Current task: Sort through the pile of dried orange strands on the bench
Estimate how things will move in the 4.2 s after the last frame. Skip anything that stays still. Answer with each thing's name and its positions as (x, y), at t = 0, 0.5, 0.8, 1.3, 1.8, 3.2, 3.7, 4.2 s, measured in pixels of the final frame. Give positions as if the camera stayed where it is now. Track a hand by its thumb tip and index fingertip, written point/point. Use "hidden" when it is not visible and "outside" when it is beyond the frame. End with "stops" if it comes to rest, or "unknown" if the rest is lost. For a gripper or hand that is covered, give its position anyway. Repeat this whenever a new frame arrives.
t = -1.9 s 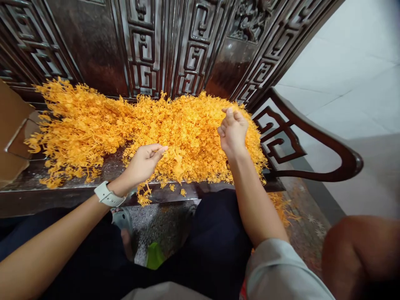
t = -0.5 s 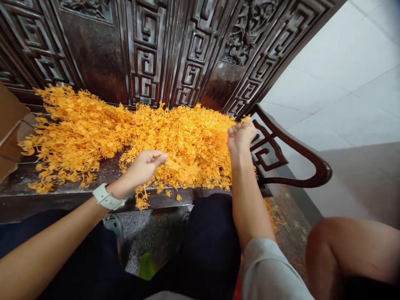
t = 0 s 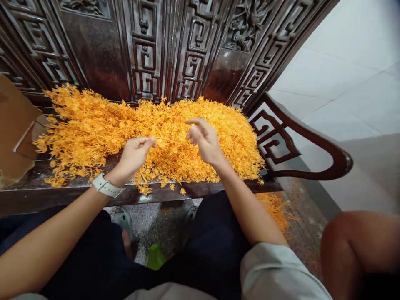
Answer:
bunch of dried orange sprigs: (159, 142) (166, 136) (170, 133) (177, 140) (158, 147) (163, 143) (124, 124) (161, 133)
right hand: (191, 126)/(186, 127) (250, 98)/(241, 109) (220, 104)/(215, 109) (183, 120)/(181, 130) (223, 113)/(224, 112) (172, 160)/(177, 167) (193, 171)/(184, 174) (170, 133)/(172, 135)

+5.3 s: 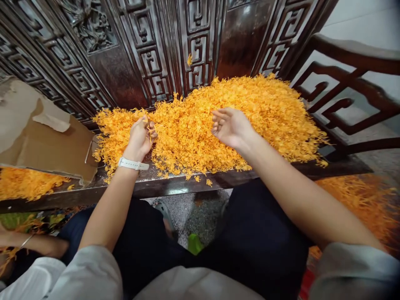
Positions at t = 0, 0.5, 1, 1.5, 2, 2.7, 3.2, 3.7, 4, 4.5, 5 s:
bunch of dried orange sprigs: (150, 131) (148, 133) (174, 135) (170, 147) (176, 148) (180, 157) (159, 159) (179, 157) (183, 162) (167, 158) (184, 151)
left hand: (149, 109)/(148, 120) (150, 114)/(154, 117) (179, 133)/(172, 132) (177, 133)/(172, 140) (185, 132)/(179, 141) (199, 144)/(189, 155) (173, 133)/(169, 142) (185, 137)/(179, 140) (193, 138)/(188, 153) (178, 132)/(179, 142) (195, 131)/(188, 141)
right hand: (214, 105)/(208, 112) (169, 145)/(166, 135) (177, 123)/(184, 125) (233, 79)/(237, 86) (212, 88)/(204, 109) (208, 88)/(204, 106) (214, 136)/(210, 142) (178, 121)/(183, 128) (184, 114)/(191, 127) (212, 101)/(213, 114) (185, 116)/(193, 127)

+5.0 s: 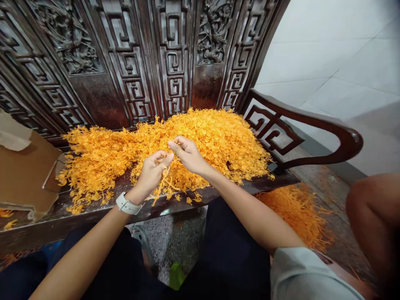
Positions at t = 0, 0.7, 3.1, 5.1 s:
bunch of dried orange sprigs: (166, 173) (148, 180) hidden (178, 149)
left hand: (176, 155)/(169, 163) (163, 154)/(160, 165) unknown
right hand: (167, 143)/(174, 151) (200, 118)/(205, 128) (226, 172)/(223, 171) (327, 167)/(323, 164)

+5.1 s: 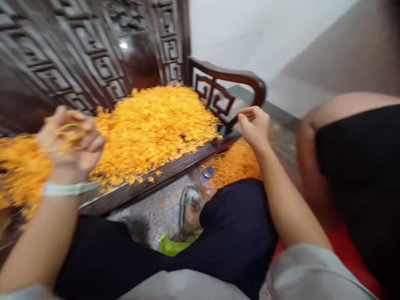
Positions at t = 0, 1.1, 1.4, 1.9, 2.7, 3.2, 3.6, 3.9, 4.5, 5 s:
bunch of dried orange sprigs: (70, 133) (67, 165) (74, 164) (72, 159) (78, 157) (89, 147) (92, 146) (97, 141) (97, 136) (44, 155)
left hand: (55, 106)/(74, 118) (72, 150)/(77, 157) (80, 156)/(81, 164) (74, 149)/(76, 149) (79, 143)/(85, 145) (97, 148)/(88, 141) (99, 150)/(97, 145) (92, 150)/(96, 150) (90, 150)/(96, 154) (25, 143)/(40, 146)
right hand: (236, 116)/(234, 115) (72, 144)/(88, 146) (116, 111)/(124, 117) (112, 109)/(110, 116) (77, 153)/(91, 153) (89, 131)/(95, 138) (99, 120)/(100, 141) (90, 132)/(97, 137) (97, 110)/(107, 121) (125, 130)/(132, 131)

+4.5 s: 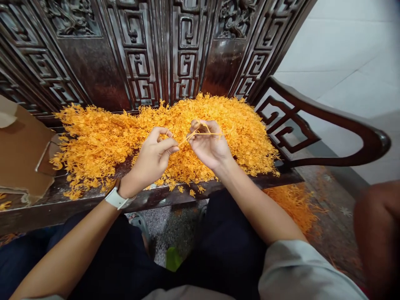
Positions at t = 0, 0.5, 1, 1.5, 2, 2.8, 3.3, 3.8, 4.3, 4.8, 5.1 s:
bunch of dried orange sprigs: (188, 137) (138, 142) (158, 148) (196, 149) (178, 143) (165, 148) (124, 136) (176, 75) (222, 108) (252, 138) (236, 148)
left hand: (173, 149)/(176, 154) (129, 125)/(137, 131) (140, 124)/(150, 114) (191, 126)/(196, 121) (181, 134)/(179, 127) (157, 136)/(159, 137) (130, 125)/(118, 128) (164, 43)/(166, 49) (233, 122)/(228, 119) (237, 151)/(216, 153) (223, 159)/(206, 162)
right hand: (206, 112)/(204, 125) (214, 140)/(220, 144) (250, 124)/(232, 143) (212, 163)/(212, 157) (221, 245)/(224, 247) (186, 171)/(185, 163) (164, 298)/outside (270, 93)/(235, 108) (254, 99)/(240, 114) (305, 113)/(281, 130) (260, 127)/(255, 141)

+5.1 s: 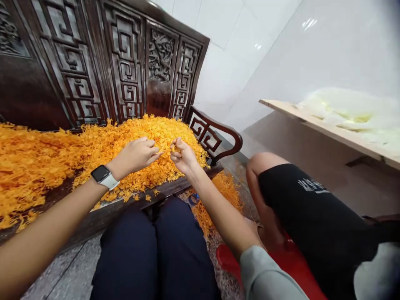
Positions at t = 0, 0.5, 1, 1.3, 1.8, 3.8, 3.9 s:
bunch of dried orange sprigs: (168, 150) (117, 148) (136, 154) (153, 157) (134, 176) hidden hidden
left hand: (160, 158)/(148, 162) (128, 145)/(116, 158) (145, 156)/(124, 164) (158, 164)/(144, 176) (154, 175)/(145, 186) (99, 201)/(99, 201) (95, 194)/(93, 192)
right hand: (177, 135)/(179, 144) (166, 144)/(160, 148) (144, 153)/(145, 144) (168, 141)/(167, 150) (192, 139)/(182, 138) unknown

